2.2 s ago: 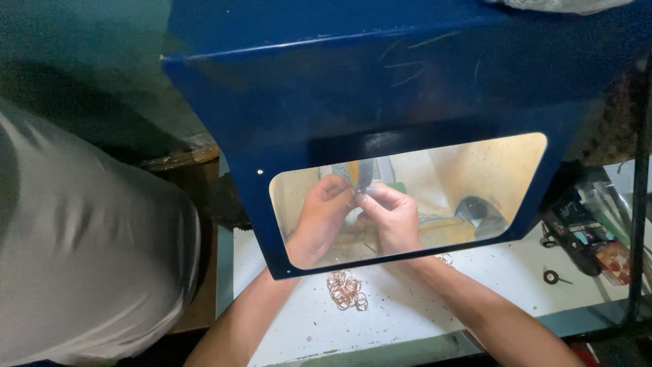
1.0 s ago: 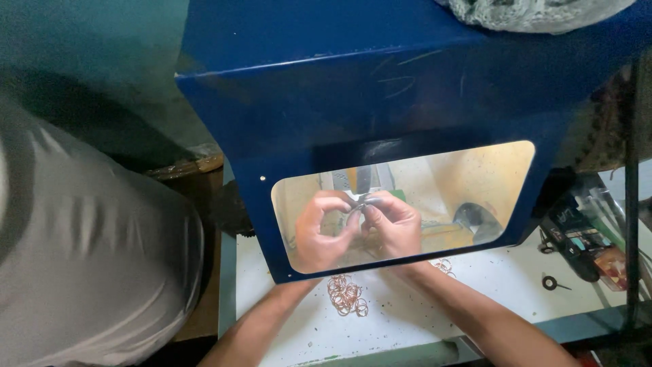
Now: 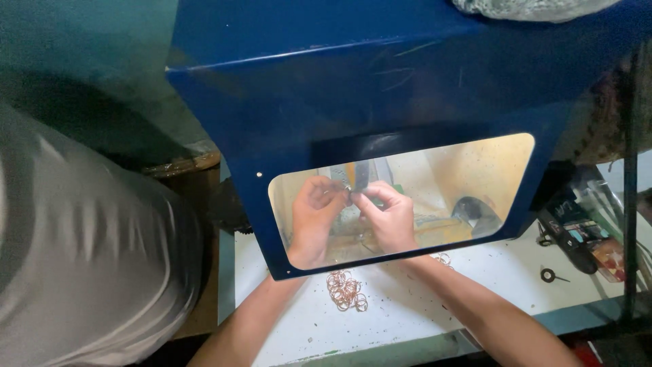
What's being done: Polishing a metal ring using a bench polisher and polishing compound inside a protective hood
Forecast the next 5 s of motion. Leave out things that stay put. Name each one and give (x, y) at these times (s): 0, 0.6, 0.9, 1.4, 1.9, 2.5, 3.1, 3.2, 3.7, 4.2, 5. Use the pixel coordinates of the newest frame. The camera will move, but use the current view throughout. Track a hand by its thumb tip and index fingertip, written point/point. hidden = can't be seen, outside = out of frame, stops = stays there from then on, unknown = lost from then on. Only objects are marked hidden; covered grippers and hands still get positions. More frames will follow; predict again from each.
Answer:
small metal ring: hidden hidden hidden hidden hidden hidden hidden (337, 244) (359, 197) (353, 190) (351, 190)
left hand: (348, 194)/(334, 184) (336, 191)/(333, 187) (338, 190)/(335, 187) (330, 188)/(331, 186) (330, 187)/(331, 185) (331, 187)/(332, 186) (333, 189)/(334, 185) (333, 188)/(334, 184) (357, 203)/(354, 196) (351, 192)/(349, 187) (347, 192)/(345, 186)
right hand: (352, 195)/(352, 194) (405, 242)/(390, 241) (436, 245)/(414, 245) (341, 262)/(344, 266) (339, 266)/(347, 266) (349, 259)/(344, 261) (349, 261)/(335, 251) (353, 260)/(340, 244) (356, 198)/(358, 194) (353, 191)/(353, 192) (351, 191)/(350, 196)

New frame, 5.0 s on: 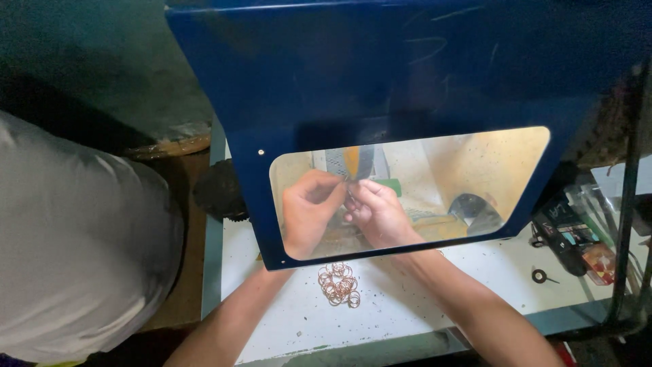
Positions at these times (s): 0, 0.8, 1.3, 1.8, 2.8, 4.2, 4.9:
left hand: (345, 185)/(343, 178) (348, 187)/(344, 174) (348, 180)/(340, 166) (355, 194)/(347, 181) stops
right hand: (348, 184)/(347, 189) (353, 188)/(345, 185) (350, 184)/(348, 186) (349, 195)/(348, 201) (362, 189)/(355, 189) stops

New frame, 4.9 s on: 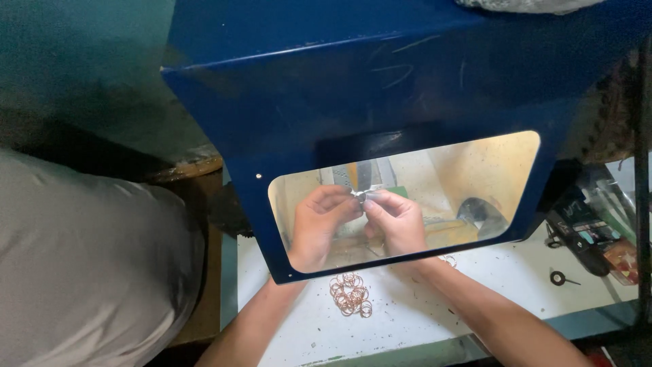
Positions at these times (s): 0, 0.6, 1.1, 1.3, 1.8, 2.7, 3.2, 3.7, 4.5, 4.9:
left hand: (358, 201)/(349, 189) (362, 211)/(353, 194) (352, 196)/(345, 187) (352, 200)/(345, 186) (355, 197)/(347, 190) (353, 202)/(345, 199) (350, 203)/(346, 195) (353, 209)/(356, 200) (350, 193)/(350, 191) (346, 192)/(347, 189)
right hand: (364, 201)/(362, 197) (357, 209)/(356, 204) (364, 196)/(357, 199) (355, 203)/(351, 199) (362, 199)/(358, 197) (358, 199)/(355, 197) (353, 203)/(355, 204) (356, 203)/(361, 201) (355, 194)/(355, 200) (348, 194)/(350, 197)

